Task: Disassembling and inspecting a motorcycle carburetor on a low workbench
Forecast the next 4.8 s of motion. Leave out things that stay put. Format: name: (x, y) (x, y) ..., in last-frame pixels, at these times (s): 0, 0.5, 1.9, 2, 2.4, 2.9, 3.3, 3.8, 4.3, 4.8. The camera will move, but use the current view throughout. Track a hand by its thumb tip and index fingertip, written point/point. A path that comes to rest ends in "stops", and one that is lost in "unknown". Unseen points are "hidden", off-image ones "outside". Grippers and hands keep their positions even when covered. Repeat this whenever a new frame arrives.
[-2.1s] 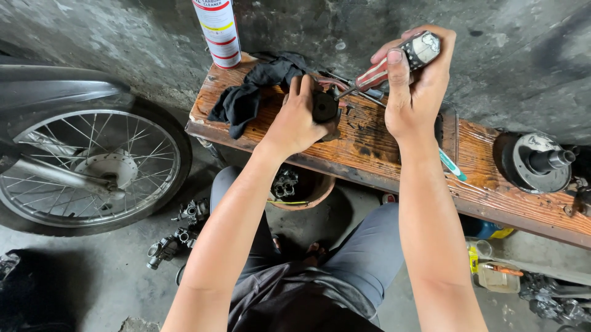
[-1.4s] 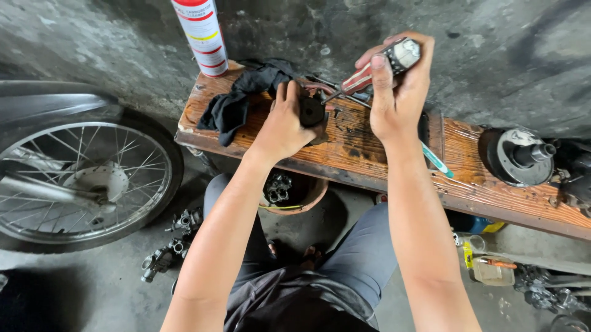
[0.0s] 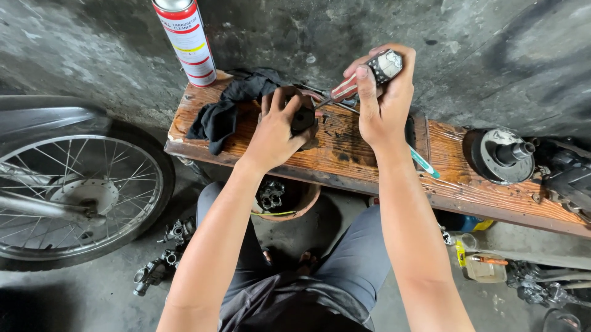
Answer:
black and metal carburetor: (299, 120) (302, 116) (311, 112) stops
screwdriver with stars-and-stripes handle: (358, 82) (350, 81) (351, 62) (353, 63) (358, 62) (352, 63) (350, 67) (347, 66) stops
left hand: (310, 131)/(308, 104) (313, 128)/(312, 103) (326, 118)/(319, 100) (327, 118)/(320, 99) (327, 119)/(322, 102) (327, 119)/(321, 103) (330, 118)/(320, 101) (324, 120)/(319, 100) stops
right hand: (361, 67)/(376, 54) (345, 71)/(363, 54) (363, 42)/(351, 13) (349, 47)/(359, 25) (345, 50)/(366, 34) (367, 39)/(347, 10) (349, 51)/(346, 35) (336, 49)/(350, 16) (325, 55)/(355, 34) (340, 48)/(341, 29)

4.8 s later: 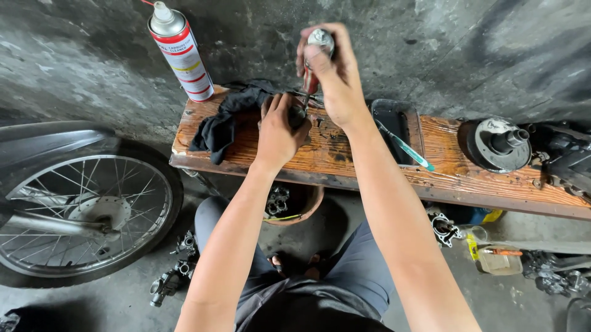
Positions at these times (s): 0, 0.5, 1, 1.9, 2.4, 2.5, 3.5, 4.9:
black and metal carburetor: (295, 118) (298, 116) (308, 118) (294, 123) (285, 125) (282, 125) (275, 134) (264, 134)
screwdriver with stars-and-stripes handle: (313, 70) (332, 74) (363, 89) (360, 114) (352, 118) (348, 120) (338, 130) (326, 145)
left hand: (308, 125)/(299, 105) (312, 122)/(304, 107) (322, 126)/(314, 112) (311, 137)/(309, 114) (306, 139)/(301, 114) (306, 138)/(301, 112) (290, 135)/(289, 114) (282, 145)/(246, 112)
right hand: (306, 52)/(306, 35) (324, 57)/(337, 31) (382, 74)/(388, 63) (379, 112)/(383, 102) (368, 117)/(372, 104) (370, 114)/(374, 116) (356, 132)/(358, 122) (339, 151)/(345, 142)

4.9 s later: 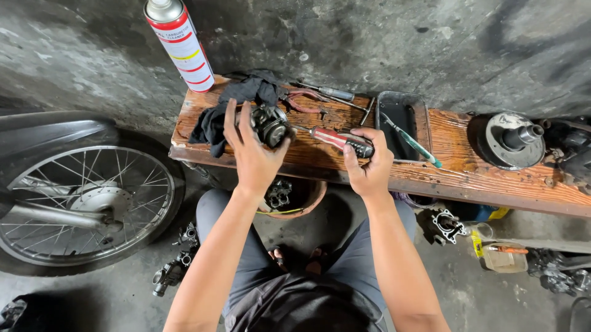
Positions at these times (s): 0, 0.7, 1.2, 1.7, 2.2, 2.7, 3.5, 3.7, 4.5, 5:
screwdriver with stars-and-stripes handle: (332, 138) (329, 140) (330, 140) (338, 142) (327, 150) (304, 137) (307, 139) (336, 144) (340, 130) (338, 131)
left hand: (287, 136)/(250, 102) (284, 140)/(268, 106) (284, 142)/(268, 111) (288, 140)/(284, 115) (277, 132)/(279, 114) (256, 143)/(280, 113) (274, 139)/(272, 109) (289, 139)/(279, 107) (294, 136)/(284, 111) (292, 134)/(280, 107)
right hand: (345, 145)/(353, 135) (340, 150)/(348, 139) (343, 148)/(350, 138) (353, 143)/(359, 136) (304, 129)/(310, 122) (280, 141)/(292, 125) (279, 137)/(291, 122) (347, 111)/(341, 116) (376, 129)/(367, 126) (374, 129)/(364, 125)

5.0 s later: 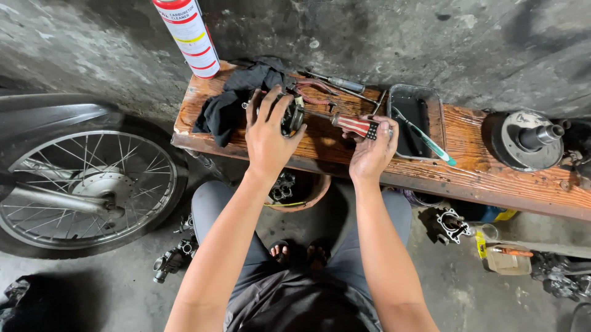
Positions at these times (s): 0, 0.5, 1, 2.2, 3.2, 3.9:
right hand: (388, 123)/(378, 119) (387, 122)/(378, 117) (387, 121)/(378, 115) (379, 127)/(372, 115) (390, 118)/(369, 127) (381, 115)/(368, 119)

